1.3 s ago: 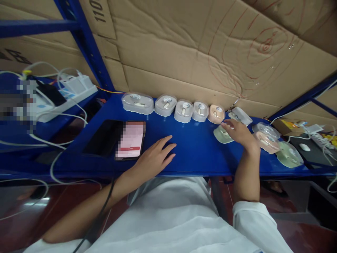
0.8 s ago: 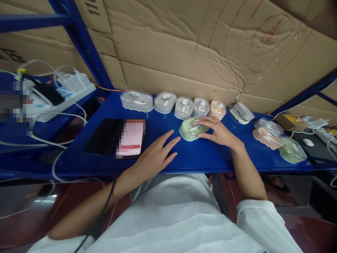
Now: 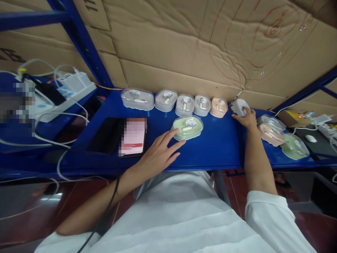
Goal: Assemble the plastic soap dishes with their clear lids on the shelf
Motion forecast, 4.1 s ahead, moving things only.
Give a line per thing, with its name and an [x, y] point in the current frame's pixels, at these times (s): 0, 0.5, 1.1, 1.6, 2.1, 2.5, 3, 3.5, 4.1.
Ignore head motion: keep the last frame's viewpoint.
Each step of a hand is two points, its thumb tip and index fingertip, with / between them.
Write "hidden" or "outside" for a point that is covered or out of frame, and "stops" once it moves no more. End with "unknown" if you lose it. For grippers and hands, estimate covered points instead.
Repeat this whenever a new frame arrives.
grey soap dish tray: [240, 108] [234, 125] [213, 129] [207, 125] [214, 146] [198, 150] [196, 149] [195, 148] [203, 144]
clear lid with sticker: hidden [224, 127] [193, 145] [179, 139] [175, 136] [163, 132] [163, 132] [163, 132] [174, 143]
cream soap dish base: hidden hidden [201, 129] [199, 129] [200, 147] [196, 162] hidden hidden hidden
left hand: [177, 152]/[185, 143] [178, 152]/[184, 142] [183, 164]/[191, 153] [173, 148]/[176, 144] [173, 147]/[179, 138] [182, 160]/[187, 151] [181, 158]/[187, 147] [181, 157]/[184, 148] [176, 153]/[180, 143]
right hand: [233, 115]/[243, 109] [228, 138]/[232, 123] [211, 146]/[215, 129] [203, 137]/[208, 125] [218, 162]/[213, 147] [205, 165]/[199, 152] [203, 166]/[199, 155] [204, 163]/[199, 154] [210, 155]/[207, 146]

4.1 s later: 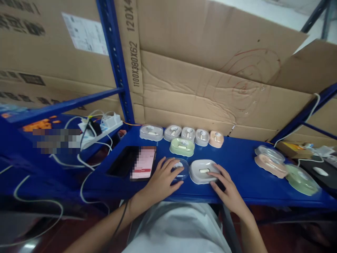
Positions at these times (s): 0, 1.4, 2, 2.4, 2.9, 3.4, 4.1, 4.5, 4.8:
grey soap dish tray: [204, 171] [190, 164] [190, 164] [190, 167] [185, 169] [188, 167] [186, 165] [186, 167] [185, 163]
clear lid with sticker: [178, 169] [190, 161] [190, 161] [190, 165] [186, 167] [187, 164] [185, 161] [185, 161] [185, 157]
left hand: [180, 180]/[184, 170] [190, 175]/[194, 167] [190, 176]/[192, 161] [195, 187]/[191, 160] [189, 186]/[185, 160] [189, 185]/[180, 156] [182, 180]/[180, 156] [181, 180]/[180, 157] [180, 178]/[176, 152]

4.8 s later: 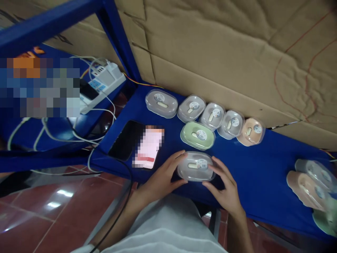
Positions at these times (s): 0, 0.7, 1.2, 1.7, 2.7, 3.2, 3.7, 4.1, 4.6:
green soap dish tray: [197, 136] [197, 136] [197, 136] [203, 143] [214, 147] stops
clear lid with sticker: [199, 134] [199, 134] [198, 134] [181, 132] stops
grey soap dish tray: [195, 167] [205, 163] [258, 152] [265, 157] [270, 162] stops
clear lid with sticker: [196, 165] [240, 150] stops
peach soap dish tray: [251, 132] [251, 132] [251, 132] [251, 132] [251, 132] [251, 132] [257, 127] [254, 124] [254, 124]
clear lid with sticker: [253, 131] [253, 131] [253, 131] [253, 131] [253, 131] [265, 133] [266, 127] stops
left hand: [184, 180]/[187, 153] [195, 180]/[201, 167] [193, 149]/[200, 134] [193, 147]/[199, 145] [196, 180]/[201, 176] [200, 174]/[203, 172] [200, 174]/[203, 173] [199, 175]/[202, 174] [199, 178]/[202, 176]
right hand: [205, 181]/[208, 166] [202, 182]/[198, 169] [260, 167]/[261, 158] [260, 168]/[264, 159] [237, 143]/[239, 130] [258, 136]/[261, 129] [264, 137]/[265, 131] [234, 133]/[234, 121] [225, 140]/[225, 127]

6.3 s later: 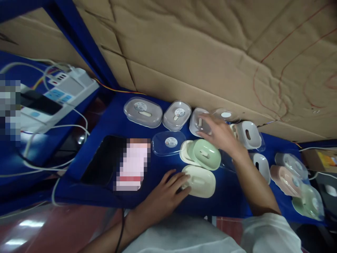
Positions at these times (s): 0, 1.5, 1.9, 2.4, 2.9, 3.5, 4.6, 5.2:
grey soap dish tray: [200, 122] [200, 122] [197, 123] [220, 128] [228, 143] [228, 143] hidden hidden
clear lid with sticker: [201, 119] [198, 121] [201, 119] [206, 111] stops
grey soap dish tray: [177, 116] [177, 116] [177, 116] [177, 116] [177, 116] [177, 116] [205, 121] [219, 138]
clear lid with sticker: [178, 114] [178, 114] [178, 114] [178, 114] [172, 111] [187, 108] [190, 108] [190, 108]
grey soap dish tray: [143, 113] [143, 113] [143, 113] [143, 113] [143, 113] [143, 113] [143, 113] [153, 115]
clear lid with sticker: [142, 110] [142, 110] [142, 110] [142, 110] [142, 110] [152, 107] [142, 93] [145, 93]
left hand: [183, 193]/[190, 188] [185, 190]/[190, 185] [184, 191]/[187, 188] [158, 173]/[164, 166] [157, 123]/[151, 105] [160, 115]/[145, 104] [138, 102]/[140, 104] [136, 102]/[139, 104]
right hand: [199, 132]/[197, 116] [204, 127]/[198, 125] [188, 130]/[194, 123] [237, 132]/[227, 127] [171, 128]/[165, 110] [198, 111]/[190, 101] [205, 135]/[201, 124] [159, 129]/[149, 117]

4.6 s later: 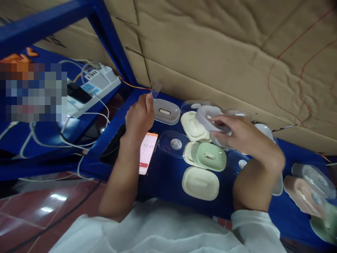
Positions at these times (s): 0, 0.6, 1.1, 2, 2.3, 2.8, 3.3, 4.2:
cream soap dish base: [201, 183] [201, 183] [201, 183] [201, 183] [201, 183] [201, 183] [201, 183] [192, 188]
grey soap dish tray: [212, 119] [226, 137] stops
grey soap dish tray: [166, 112] [163, 110] [182, 120] [242, 131] stops
clear lid with sticker: [156, 90] [155, 90] [174, 105] stops
left hand: [150, 96]/[152, 98] [149, 96]/[152, 98] [160, 108]/[157, 102] [204, 178]/[203, 181] [194, 208]/[179, 214] unknown
right hand: [211, 132]/[208, 121] [168, 123]/[160, 111] [179, 130]/[180, 125] [250, 161]/[241, 151] [255, 171]/[251, 180] outside/[148, 195] outside/[174, 211] [213, 176]/[215, 166]

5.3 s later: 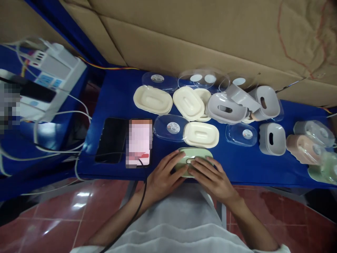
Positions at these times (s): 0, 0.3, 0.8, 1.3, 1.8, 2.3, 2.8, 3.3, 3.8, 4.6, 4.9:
clear lid with sticker: [170, 128] [170, 128] [170, 128] [170, 128] [175, 124] [188, 152] [193, 161] [196, 161] [193, 158] [194, 161] [190, 158]
left hand: [182, 173]/[187, 167] [182, 172]/[188, 165] [186, 175]/[188, 164] [177, 156]/[181, 143] [174, 137]/[179, 122] [179, 171]/[192, 165] [185, 175]/[191, 165] [188, 180]/[195, 168] [136, 166]/[132, 151] [190, 176]/[187, 156] [171, 169]/[154, 146]
right hand: [197, 174]/[187, 170] [195, 173]/[186, 168] [226, 155]/[220, 146] [232, 149]/[236, 135] [232, 151]/[240, 137] [200, 170]/[202, 155] [202, 175]/[202, 161] [201, 174]/[203, 160] [202, 173]/[204, 158] [200, 173]/[201, 156] [200, 172]/[202, 155]

